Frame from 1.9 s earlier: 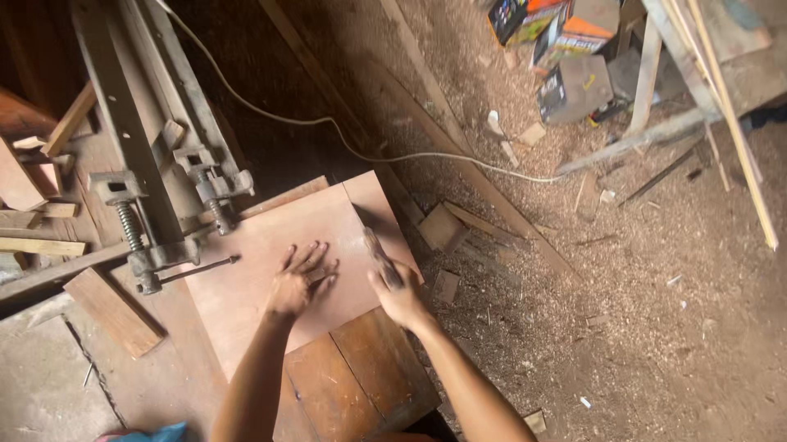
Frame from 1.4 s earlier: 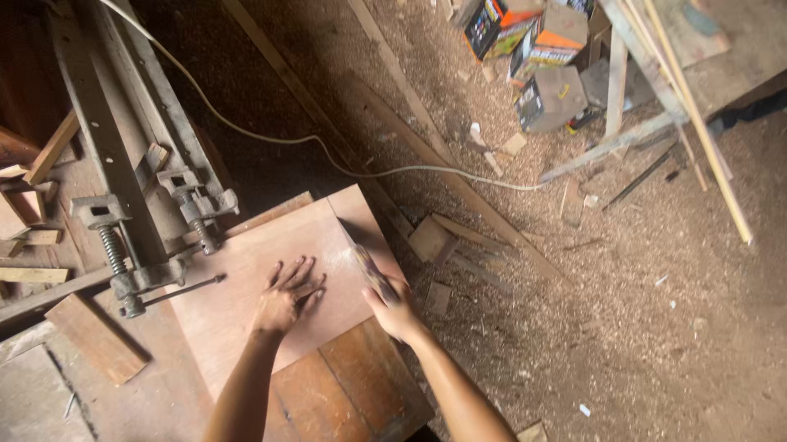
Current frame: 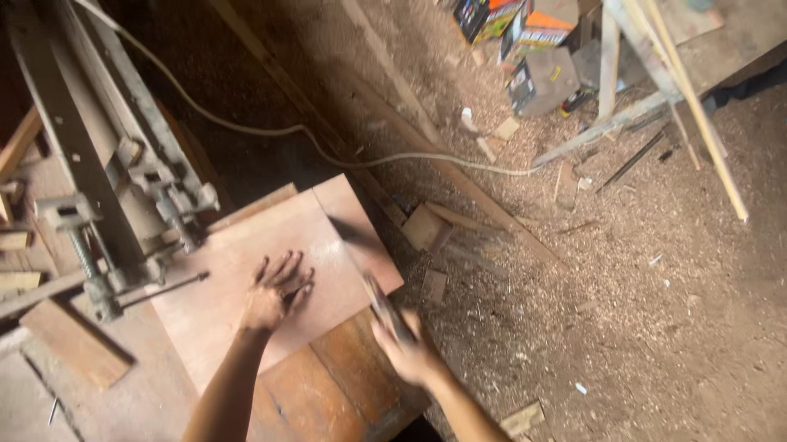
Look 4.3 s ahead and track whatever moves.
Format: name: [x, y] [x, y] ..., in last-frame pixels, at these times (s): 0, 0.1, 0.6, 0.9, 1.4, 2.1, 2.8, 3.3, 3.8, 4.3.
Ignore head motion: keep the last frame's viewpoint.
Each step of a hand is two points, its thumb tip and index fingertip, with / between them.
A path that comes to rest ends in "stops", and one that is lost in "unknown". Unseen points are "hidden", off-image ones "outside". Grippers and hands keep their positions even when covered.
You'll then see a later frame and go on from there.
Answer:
hand saw with wooden handle: [375, 295] [351, 257] [394, 336] [364, 273] [399, 340] [393, 326] [377, 298] [347, 251] [379, 285] [357, 264]
right hand: [377, 325]/[388, 340] [348, 279]/[358, 293] [402, 395]/[413, 381] [365, 302]/[379, 315] [412, 399]/[422, 392] [397, 373]/[405, 379] [380, 339]/[398, 352] [348, 283]/[361, 293] [390, 324]/[399, 337] [359, 293]/[375, 304]

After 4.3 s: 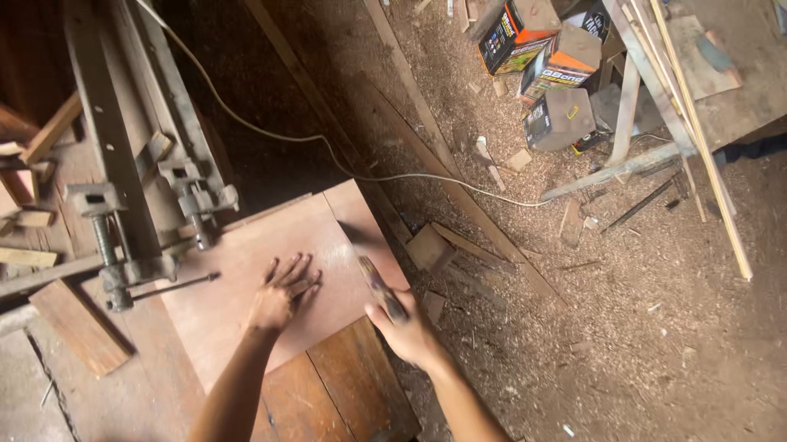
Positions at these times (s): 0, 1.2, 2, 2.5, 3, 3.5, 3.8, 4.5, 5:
hand saw with wooden handle: [371, 275] [363, 259] [381, 302] [353, 253] [378, 304] [349, 252] [382, 313] [377, 294] [351, 246]
left hand: [316, 283]/[318, 268] [316, 283]/[320, 267] [314, 285]/[318, 270] [316, 286]/[320, 269] [309, 295]/[314, 277] [311, 302]/[315, 281] [315, 303]/[315, 284] [314, 296]/[315, 277] [313, 295]/[315, 279]
right hand: [371, 304]/[386, 316] [359, 283]/[371, 296] [382, 344]/[397, 358] [352, 280]/[366, 292] [380, 331]/[391, 340] [341, 274]/[349, 288] [386, 354]/[400, 365] [380, 332]/[392, 346] [348, 269]/[360, 272]

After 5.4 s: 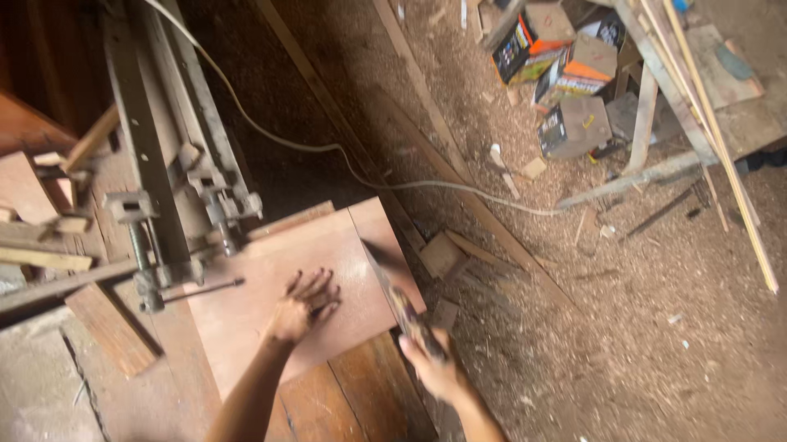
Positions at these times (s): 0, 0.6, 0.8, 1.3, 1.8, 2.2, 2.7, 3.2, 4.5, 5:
hand saw with wooden handle: [402, 306] [398, 313] [409, 324] [395, 303] [376, 264] [415, 331] [397, 308] [389, 300] [400, 298] [397, 292]
left hand: [336, 307]/[338, 292] [337, 309]/[340, 293] [337, 308]/[340, 292] [335, 309]/[337, 293] [337, 307]/[339, 290] [334, 303]/[339, 287] [332, 300]/[335, 285] [330, 300]/[332, 281] [335, 303]/[328, 276] [332, 303]/[325, 276]
right hand: [405, 340]/[410, 352] [396, 354]/[408, 370] [413, 367]/[422, 382] [397, 341]/[408, 358] [374, 293]/[378, 297] [428, 386]/[439, 400] [399, 340]/[406, 337] [389, 331]/[405, 344] [403, 330]/[407, 331] [395, 327]/[403, 320]

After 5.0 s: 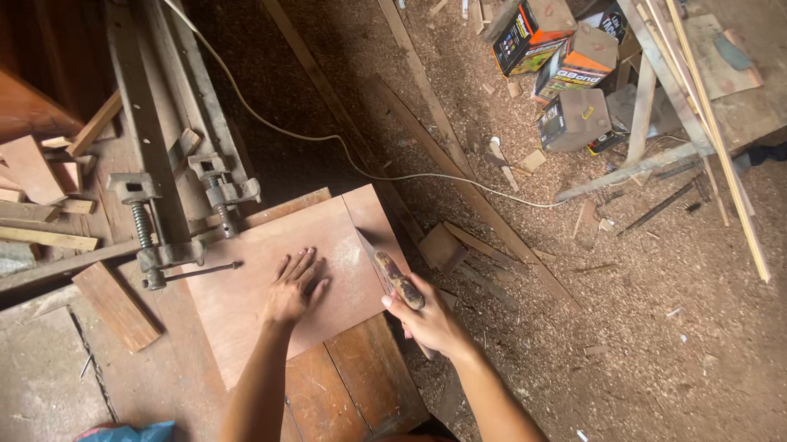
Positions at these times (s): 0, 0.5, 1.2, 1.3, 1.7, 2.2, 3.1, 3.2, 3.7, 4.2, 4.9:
hand saw with wooden handle: [389, 270] [384, 271] [381, 280] [380, 276] [384, 276] [381, 273] [382, 275] [384, 277] [387, 290] [389, 297] [391, 305]
left hand: [326, 284]/[320, 257] [325, 287]/[318, 260] [284, 290]/[278, 281] [272, 296]/[261, 288] [207, 269]/[193, 268] [193, 265]/[188, 266] [216, 301]/[200, 289] [227, 305]/[210, 291] [250, 312]/[232, 296] [260, 319]/[239, 303] [258, 316]/[238, 301]
right hand: [385, 303]/[394, 298] [380, 299]/[387, 299] [371, 305]/[373, 291] [371, 305]/[372, 291] [374, 303]/[375, 288] [373, 303]/[375, 287] [385, 306]/[393, 309] [388, 310]/[394, 312] [393, 330]/[403, 305] [390, 343]/[401, 304] [397, 358]/[404, 313]

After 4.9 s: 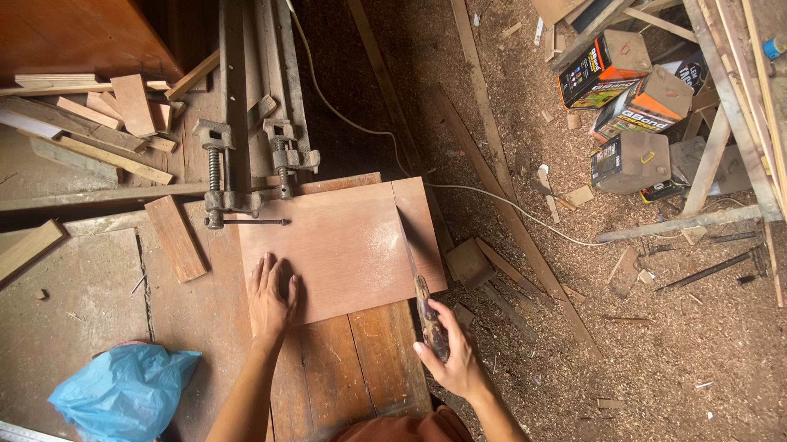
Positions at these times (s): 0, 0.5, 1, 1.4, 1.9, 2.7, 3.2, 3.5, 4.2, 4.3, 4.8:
hand saw with wooden handle: [422, 292] [410, 296] [329, 217] stops
left hand: [294, 276]/[279, 258] [291, 276]/[278, 258] [294, 276]/[279, 259] [309, 286]/[286, 259] [335, 325]/[311, 270] [339, 322]/[317, 270] [339, 323]/[320, 271] [341, 323]/[320, 270] [341, 323]/[321, 269] [342, 320]/[321, 267] [341, 313]/[319, 262]
right hand: [418, 343]/[433, 303] [404, 367]/[409, 307] [422, 329]/[438, 285] [438, 305]/[441, 290] [374, 228]/[381, 217] [286, 195]/[305, 192] [284, 188]/[304, 180] [240, 229]/[241, 181] [262, 217]/[252, 190] stops

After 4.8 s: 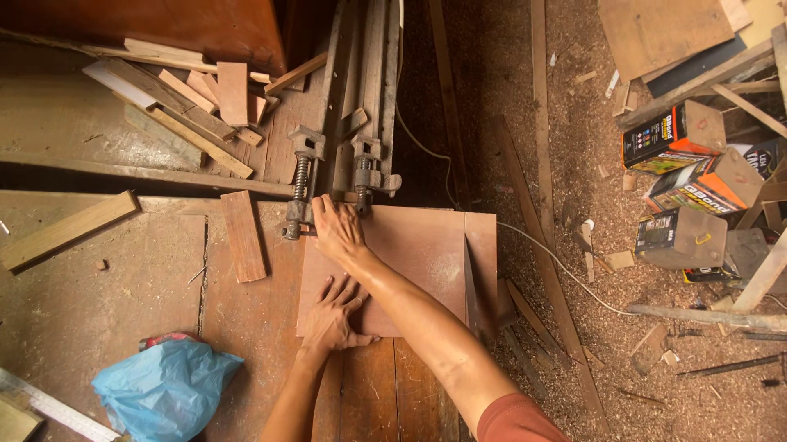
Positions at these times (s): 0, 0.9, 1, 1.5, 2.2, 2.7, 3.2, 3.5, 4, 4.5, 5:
left hand: [381, 342]/[366, 284] [379, 340]/[365, 278] [378, 342]/[364, 278] [380, 342]/[367, 281] [380, 340]/[367, 281] [380, 342]/[366, 282] [383, 340]/[367, 281] [383, 337]/[368, 282] [336, 282]/[314, 265] [341, 286]/[315, 264] [400, 290]/[394, 258]
right hand: [319, 233]/[320, 201] [358, 233]/[370, 218] [355, 228]/[368, 217] [350, 212]/[366, 217] [354, 212]/[367, 218] [355, 211]/[367, 220] [310, 234]/[328, 204] [318, 247]/[340, 206] [378, 268]/[399, 249] [372, 272]/[396, 250] [401, 278]/[418, 257]

